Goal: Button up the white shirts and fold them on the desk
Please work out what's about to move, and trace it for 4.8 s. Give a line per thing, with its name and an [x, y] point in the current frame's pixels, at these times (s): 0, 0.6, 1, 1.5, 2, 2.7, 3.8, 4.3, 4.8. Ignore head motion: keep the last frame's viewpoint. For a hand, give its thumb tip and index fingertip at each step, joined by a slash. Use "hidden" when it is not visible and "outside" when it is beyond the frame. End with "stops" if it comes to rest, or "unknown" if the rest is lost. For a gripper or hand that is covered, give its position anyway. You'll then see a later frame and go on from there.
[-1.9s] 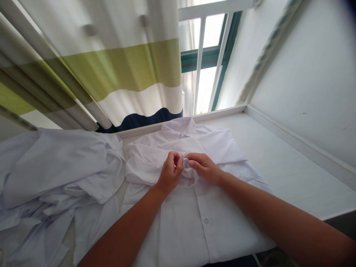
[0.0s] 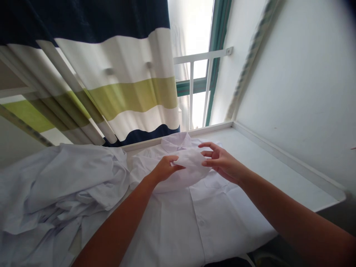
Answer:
white button-up shirt: [192, 199] [190, 197] [188, 196] [189, 196] [191, 197] [190, 196] [191, 195] [191, 195] [187, 187]
left hand: [187, 167]/[186, 165] [157, 165]/[155, 157] [142, 156]/[138, 157] [145, 157]/[139, 155] [138, 180]/[136, 176] [142, 178]/[139, 176] [151, 174]/[155, 165] [152, 158]/[152, 157] unknown
right hand: [203, 163]/[199, 150] [209, 148]/[211, 146] [214, 139]/[218, 143] [216, 141]/[219, 145] [219, 139]/[220, 143] [219, 140]/[220, 145] [208, 163]/[205, 151] [209, 148]/[206, 145] [189, 140]/[191, 140]

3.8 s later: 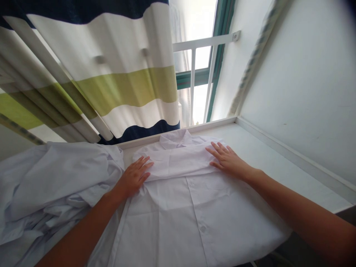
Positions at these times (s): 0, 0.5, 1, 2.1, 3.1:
white button-up shirt: [192, 197] [192, 197] [187, 187] [179, 178] [184, 190]
left hand: [149, 175]/[153, 165] [149, 158]/[150, 156] unknown
right hand: [211, 162]/[207, 149] [212, 146]/[208, 143] [190, 137]/[192, 137] [210, 136]/[212, 133] [217, 151]/[213, 149]

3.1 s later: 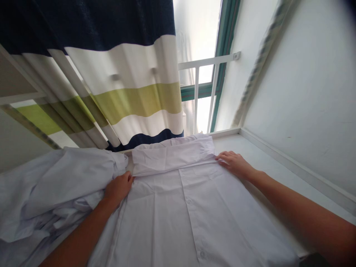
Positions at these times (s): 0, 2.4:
white button-up shirt: [185, 200] [189, 220]
right hand: [219, 162]/[216, 160] outside

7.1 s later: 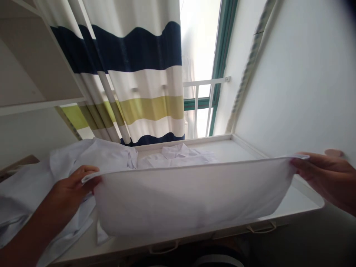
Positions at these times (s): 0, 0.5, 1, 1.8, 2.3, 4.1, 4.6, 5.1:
white button-up shirt: [192, 193] [183, 167] [180, 168] [181, 169] [181, 172] [179, 165] [181, 168] [180, 164]
left hand: [103, 177]/[102, 178] [141, 143]/[141, 143] [147, 147]/[147, 145] [145, 151]/[146, 148] [150, 148]/[149, 150] [163, 146]/[169, 145] [169, 148]/[170, 147] [165, 148]/[168, 147]

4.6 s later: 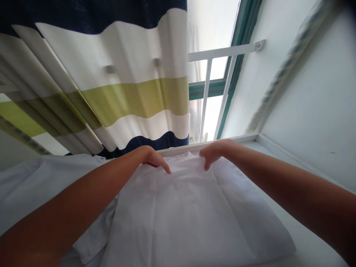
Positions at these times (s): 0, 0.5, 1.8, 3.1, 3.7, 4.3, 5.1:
white button-up shirt: [190, 208] [189, 208] [198, 206] [194, 203] [195, 207] [194, 211] [189, 208]
left hand: [168, 168]/[170, 163] [161, 175]/[166, 170] [204, 165]/[212, 155] [191, 154]/[185, 154] [168, 168]/[165, 170] [132, 251]/[135, 220] [145, 187]/[141, 175]
right hand: [205, 172]/[205, 162] [210, 167]/[209, 164] [207, 158]/[196, 156] [217, 144]/[220, 147] [235, 161]/[247, 172] [253, 186]/[259, 196] [219, 176]/[220, 162]

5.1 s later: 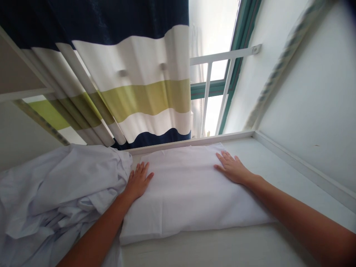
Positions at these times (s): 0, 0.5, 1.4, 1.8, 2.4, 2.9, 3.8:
white button-up shirt: [189, 191] [189, 191] [189, 191] [191, 195] [193, 202] [211, 227] [213, 233]
left hand: [152, 173]/[148, 164] [169, 165]/[167, 156] [157, 215]/[158, 193] unknown
right hand: [215, 165]/[218, 154] [188, 161]/[189, 151] [220, 194]/[218, 174] unknown

